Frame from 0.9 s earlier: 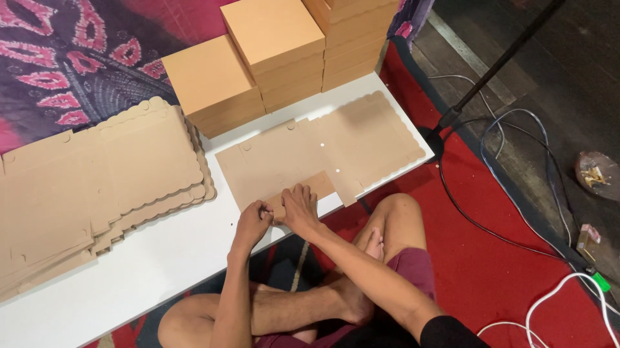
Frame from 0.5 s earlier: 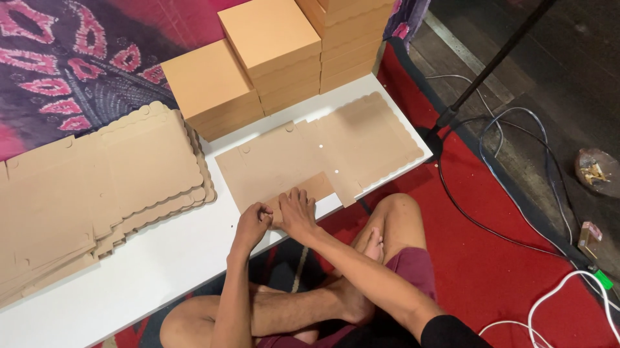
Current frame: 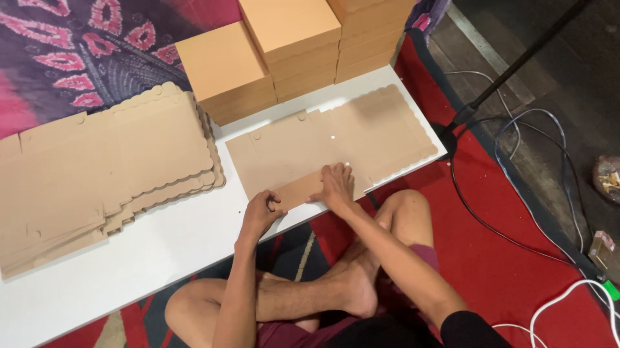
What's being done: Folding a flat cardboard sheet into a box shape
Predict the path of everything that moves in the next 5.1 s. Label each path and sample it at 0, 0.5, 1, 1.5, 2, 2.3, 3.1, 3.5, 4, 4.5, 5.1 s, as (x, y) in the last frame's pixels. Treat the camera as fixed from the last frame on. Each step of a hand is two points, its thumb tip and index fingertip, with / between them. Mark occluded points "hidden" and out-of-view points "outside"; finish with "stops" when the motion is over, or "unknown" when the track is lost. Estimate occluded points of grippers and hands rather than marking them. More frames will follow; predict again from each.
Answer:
right hand: (309, 202)/(323, 182) (344, 186)/(356, 168) (283, 213)/(296, 194) (321, 195)/(340, 172) (343, 186)/(352, 173) (289, 209)/(298, 198) (309, 201)/(327, 178) (341, 188)/(353, 171) (291, 210)/(299, 197) (292, 209)/(305, 189) (339, 187)/(350, 171)

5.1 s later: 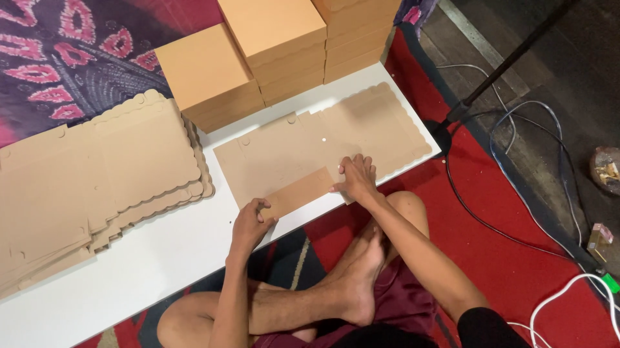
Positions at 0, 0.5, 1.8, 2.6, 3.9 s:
left hand: (276, 221)/(268, 208) (276, 221)/(268, 207) (276, 217)/(269, 206) (332, 187)/(310, 173) (289, 209)/(242, 190)
right hand: (332, 191)/(343, 174) (285, 206)/(292, 192) (337, 183)/(351, 161) (325, 174)/(352, 147) (323, 181)/(352, 139)

